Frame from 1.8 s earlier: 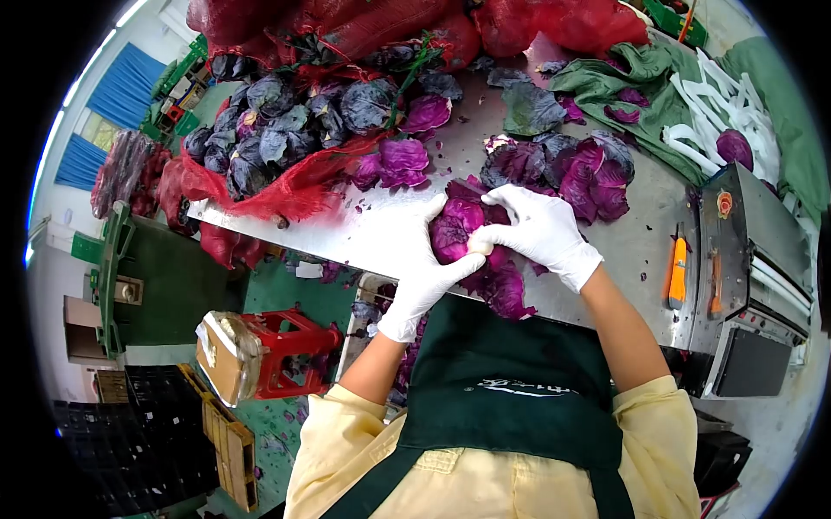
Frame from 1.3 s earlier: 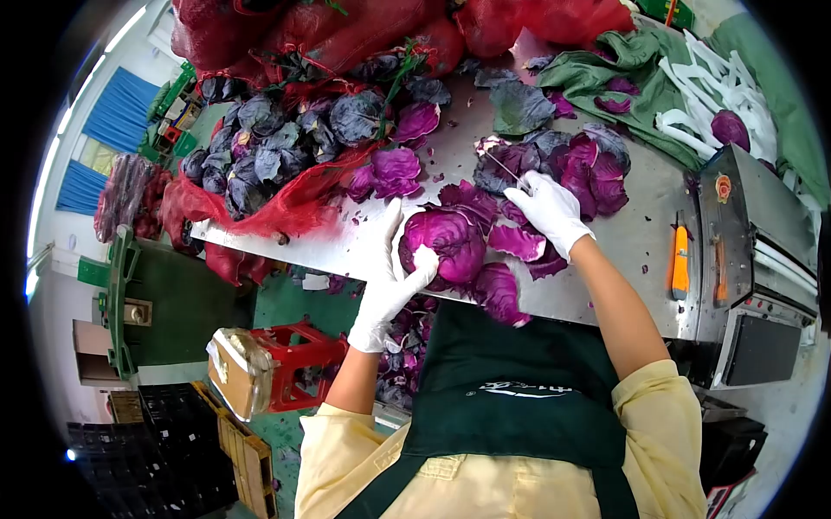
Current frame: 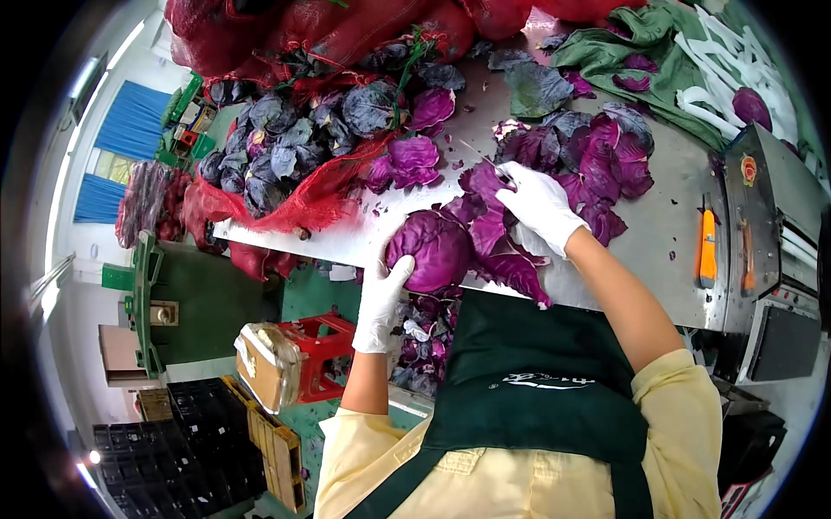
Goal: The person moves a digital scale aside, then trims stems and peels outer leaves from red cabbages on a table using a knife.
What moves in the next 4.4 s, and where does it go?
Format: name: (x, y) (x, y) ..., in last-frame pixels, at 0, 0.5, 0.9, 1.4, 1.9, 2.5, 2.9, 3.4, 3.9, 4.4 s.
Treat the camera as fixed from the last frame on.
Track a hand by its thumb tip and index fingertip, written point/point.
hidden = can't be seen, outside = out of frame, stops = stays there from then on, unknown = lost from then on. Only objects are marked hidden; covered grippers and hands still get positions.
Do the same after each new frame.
bright purple cabbage: (430, 250) (435, 254) (436, 253) (440, 233) (442, 232) (432, 236) (442, 238) (389, 222) (543, 152) (508, 198)
curved knife with wooden handle: (493, 166) (454, 197) (460, 199) (474, 176) (470, 177) (491, 157) (447, 144) (507, 158) (675, 190) (555, 193)
left hand: (417, 255)/(401, 221) (432, 271)/(410, 226) (432, 269)/(414, 223) (446, 244)/(410, 203) (450, 238)/(407, 198) (434, 242)/(395, 196) (453, 257)/(400, 193) (349, 218)/(387, 197) (511, 131)/(568, 145) (528, 227)/(477, 160)
right hand: (491, 195)/(491, 169) (457, 218)/(463, 206) (457, 217)/(458, 206) (467, 194)/(479, 200) (458, 206)/(468, 197) (492, 170)/(494, 159) (469, 160)/(477, 153) (510, 174)/(495, 179) (666, 186)/(640, 164) (549, 187)/(534, 200)

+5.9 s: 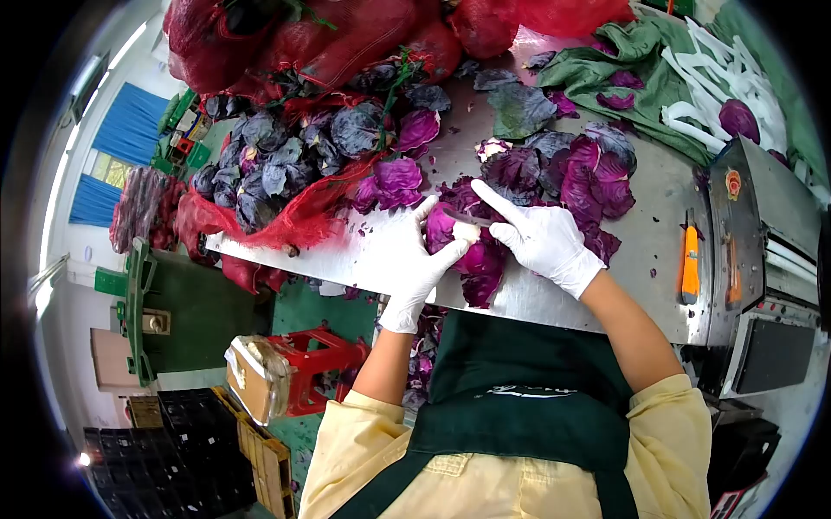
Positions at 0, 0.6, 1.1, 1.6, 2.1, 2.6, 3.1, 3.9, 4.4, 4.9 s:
bright purple cabbage: (461, 236) (460, 237) (453, 244) (481, 251) (451, 258) (424, 259) (431, 258) (418, 264) stops
curved knife with wooden handle: (486, 222) (471, 204) (517, 154) (478, 157) (548, 158) (468, 237) (459, 227) (446, 202) (513, 172) (490, 187)
left hand: (462, 240)/(433, 199) (477, 250)/(439, 203) (452, 264)/(423, 214) (486, 284)/(446, 221) (452, 266)/(422, 220) (407, 250)/(391, 230) (429, 252)/(398, 229) (392, 265)/(391, 241) (393, 270)/(386, 238) (391, 269)/(393, 241)
right hand: (489, 229)/(481, 185) (469, 206)/(467, 177) (504, 181)/(512, 154) (478, 182)/(493, 183) (533, 168)/(544, 158) (464, 255)/(473, 229) (465, 234)/(468, 224) (432, 235)/(447, 188) (488, 184)/(495, 176) (484, 188)/(493, 189)

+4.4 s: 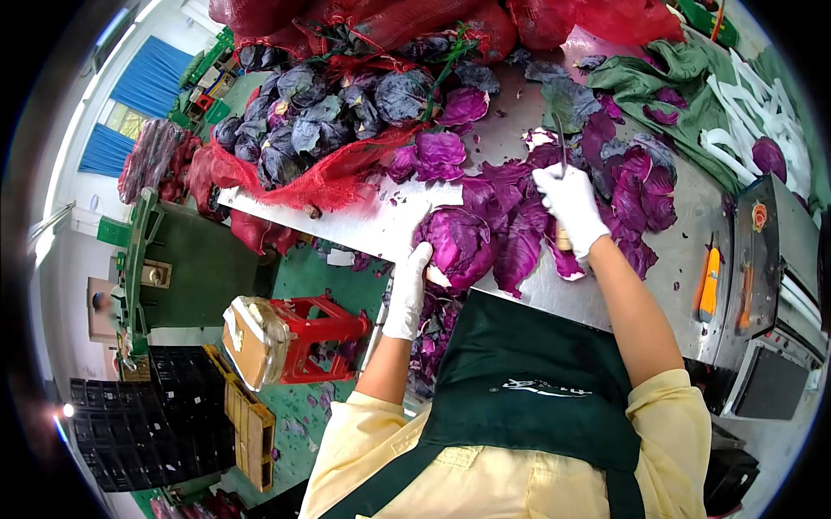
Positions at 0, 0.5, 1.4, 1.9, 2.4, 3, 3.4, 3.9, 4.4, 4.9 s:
bright purple cabbage: (454, 247) (458, 248) (451, 241) (450, 240) (436, 241) (405, 226) (560, 212) (616, 190) (705, 131) (723, 114)
curved knife with wooden handle: (564, 166) (539, 176) (492, 196) (477, 195) (462, 198) (534, 152) (616, 195) (669, 220) (713, 271) (690, 256)
pile of loose purple cabbage leaves: (600, 197) (600, 197) (600, 197) (600, 197) (600, 197) (600, 197) (600, 197) (600, 197) (600, 197) (557, 193)
left hand: (431, 244)/(425, 211) (431, 243)/(432, 215) (467, 252)/(418, 207) (469, 271)/(417, 206) (452, 269)/(400, 212) (362, 228)/(405, 207) (581, 278)/(523, 158) (638, 196)/(605, 150) (728, 140)/(699, 121) (603, 255)/(615, 198)
right hand: (537, 173)/(544, 167) (531, 177)/(538, 179) (486, 221)/(488, 208) (473, 214)/(478, 218) (453, 208)/(466, 214) (505, 165)/(498, 146) (605, 181)/(578, 175) (666, 203)/(643, 194) (721, 243)/(710, 225) (637, 182)/(620, 136)

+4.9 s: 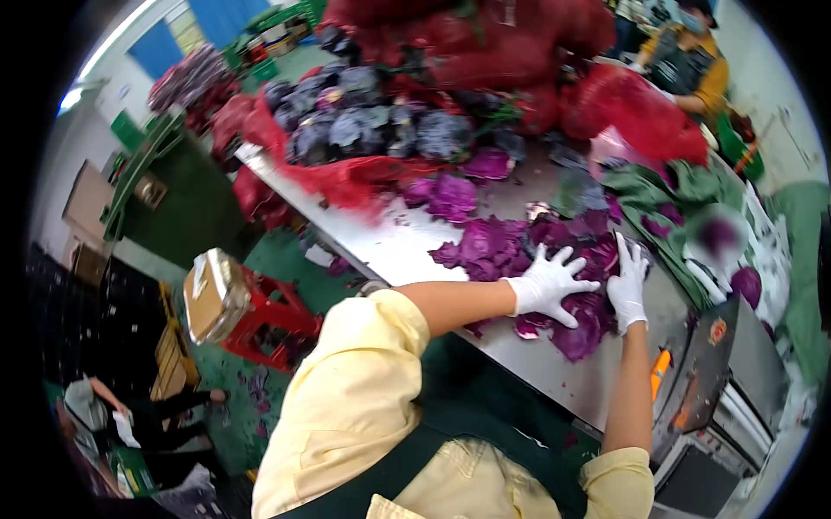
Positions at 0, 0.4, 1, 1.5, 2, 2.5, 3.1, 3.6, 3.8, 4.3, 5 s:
dark-leaved red cabbage: (444, 135) (444, 135) (444, 135) (444, 135) (455, 144) (464, 184) (484, 271) (507, 277) (499, 273) (526, 305) (504, 296)
curved knife with wooden handle: (648, 351) (633, 336) (601, 305) (583, 319) (610, 339) (544, 385) (542, 279) (580, 281) (574, 286) (559, 298) (540, 314)
pile of loose purple cabbage leaves: (552, 266) (496, 274) (515, 260) stops
left hand: (572, 331)/(599, 287) (510, 329)/(537, 282) (452, 269)/(427, 222) (466, 149)/(459, 148) (456, 121)/(428, 109) (467, 160)/(457, 150) (487, 271)/(482, 224) (526, 272)/(523, 225) (557, 299)/(548, 222) (523, 315)/(516, 245) (522, 300)/(519, 246)
right hand: (622, 281)/(622, 238) (559, 269)/(552, 224) (588, 302)/(590, 272) (574, 300)/(574, 277) (603, 322)/(603, 299) (521, 378)/(505, 360) (526, 286)/(528, 273) (552, 294)/(570, 268) (562, 250)/(565, 235) (570, 313)/(575, 304) (549, 324)/(554, 321)

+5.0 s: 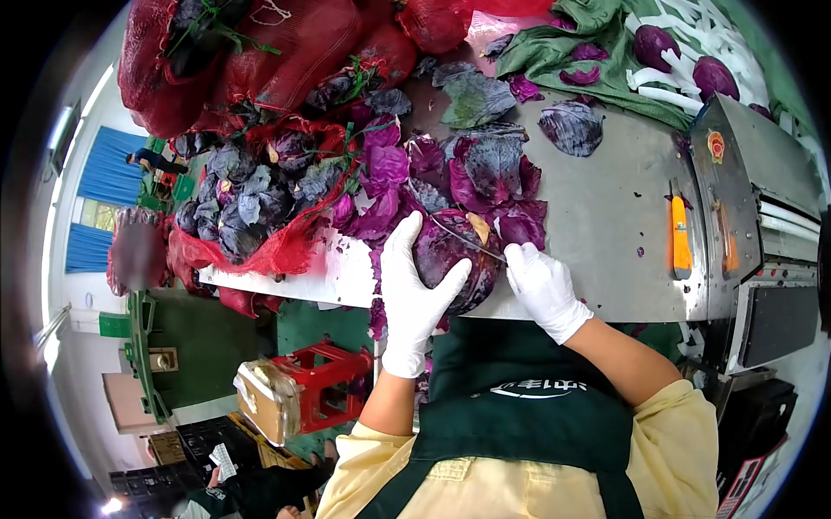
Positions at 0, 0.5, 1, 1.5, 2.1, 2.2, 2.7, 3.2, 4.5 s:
dark-leaved red cabbage: (456, 259) (455, 255) (455, 243) (428, 270) (476, 195) (475, 198) (477, 197) (474, 203) (474, 208)
curved knife with wooden handle: (496, 256) (497, 231) (492, 215) (492, 242) (543, 200) (538, 239) (516, 224) (494, 209) (487, 200)
left hand: (459, 263)/(415, 218) (446, 231)/(411, 203) (420, 203)/(412, 188) (386, 263)/(381, 238) (456, 148)/(453, 149) (456, 145)/(453, 150) (446, 153)/(448, 154) (440, 168)/(438, 171) (433, 173)/(437, 181)
right hand: (513, 258)/(515, 253) (508, 234)/(507, 227) (508, 229)/(508, 223) (482, 253)/(483, 246) (533, 229)/(533, 218) (536, 256)/(542, 252) (568, 278)/(570, 276) (506, 217)/(504, 174) (503, 205)/(493, 164)

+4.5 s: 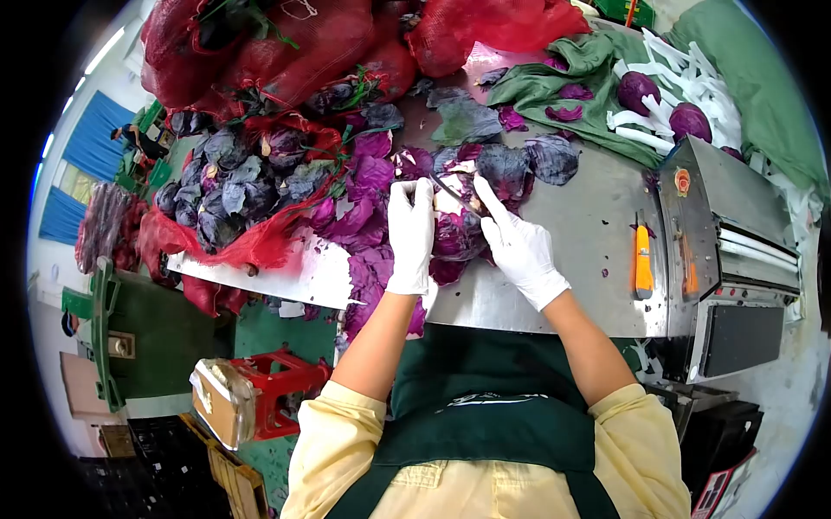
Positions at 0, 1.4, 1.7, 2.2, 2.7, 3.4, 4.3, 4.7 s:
dark-leaved red cabbage: (457, 218) (460, 220) (454, 219) (462, 221) (464, 220) (474, 218) (483, 228) (442, 209)
curved knife with wooden handle: (473, 210) (514, 214) (523, 218) (511, 226) (530, 247) hidden (502, 219) (592, 230)
left hand: (425, 181)/(426, 190) (434, 185)/(423, 176) (425, 176)/(426, 181) (452, 169)/(458, 177) (456, 171)/(462, 178) (455, 178)/(456, 175) (464, 188)/(459, 183) (404, 170)/(417, 173)
right hand: (486, 217)/(482, 179) (507, 225)/(495, 220) (521, 231)/(511, 231) (519, 237)/(519, 247) (538, 260)/(539, 266) (507, 215)/(509, 183) (492, 249)/(507, 226) (574, 245)/(582, 242)

